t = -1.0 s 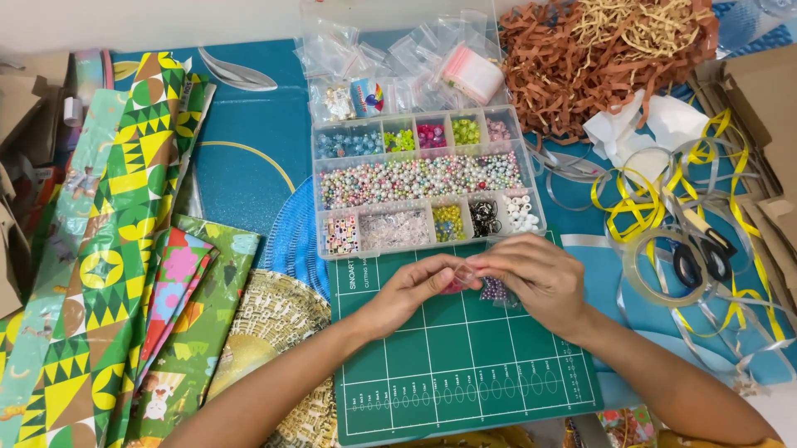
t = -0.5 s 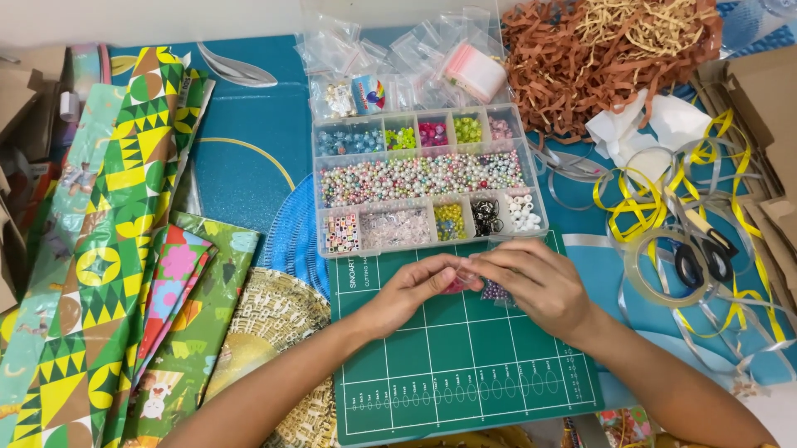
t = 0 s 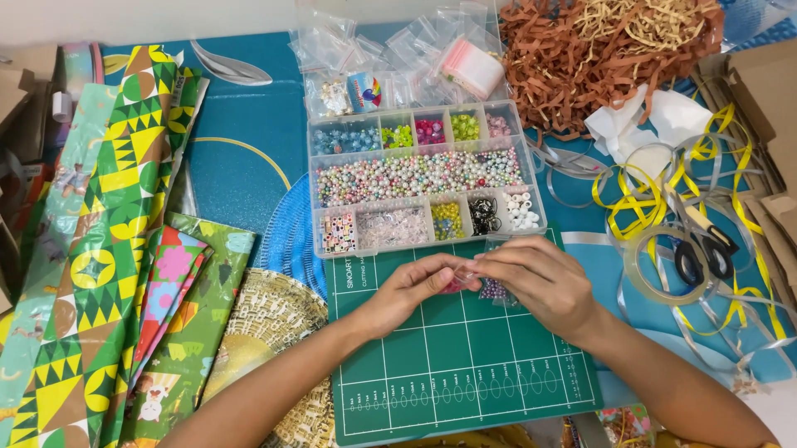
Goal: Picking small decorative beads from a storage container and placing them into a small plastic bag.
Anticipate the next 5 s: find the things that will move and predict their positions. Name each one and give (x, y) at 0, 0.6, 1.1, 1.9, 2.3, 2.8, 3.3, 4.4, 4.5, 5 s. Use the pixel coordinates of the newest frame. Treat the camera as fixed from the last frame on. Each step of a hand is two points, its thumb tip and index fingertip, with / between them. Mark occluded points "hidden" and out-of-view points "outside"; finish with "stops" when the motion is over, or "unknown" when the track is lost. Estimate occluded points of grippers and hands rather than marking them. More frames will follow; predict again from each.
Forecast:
small plastic bag of pink beads: (458, 280) (459, 280) (457, 280) (457, 281) (455, 280) (454, 281) (455, 280) (597, 215) (594, 210) (535, 301)
left hand: (451, 269)/(475, 264) (451, 268)/(475, 264) (451, 268)/(473, 264) (457, 272)/(475, 267) (455, 271)/(477, 258) (453, 266)/(478, 264) (454, 268)/(476, 263) (461, 293)/(472, 277) (461, 293)/(472, 277) (451, 292)/(468, 282)
right hand: (485, 265)/(472, 265) (489, 265)/(473, 265) (489, 265)/(467, 262) (478, 268)/(474, 248) (477, 268)/(466, 252) (482, 270)/(467, 236) (467, 283)/(457, 245) (608, 220)/(614, 213) (604, 214)/(612, 209) (551, 297)/(537, 276)

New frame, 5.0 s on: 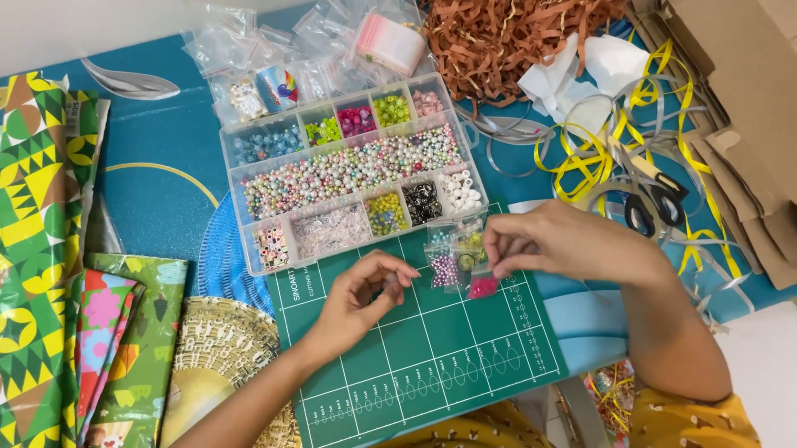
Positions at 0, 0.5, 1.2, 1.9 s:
right hand: (500, 276)/(484, 256) (516, 208)/(455, 228) (507, 226)/(473, 231) (510, 234)/(462, 245)

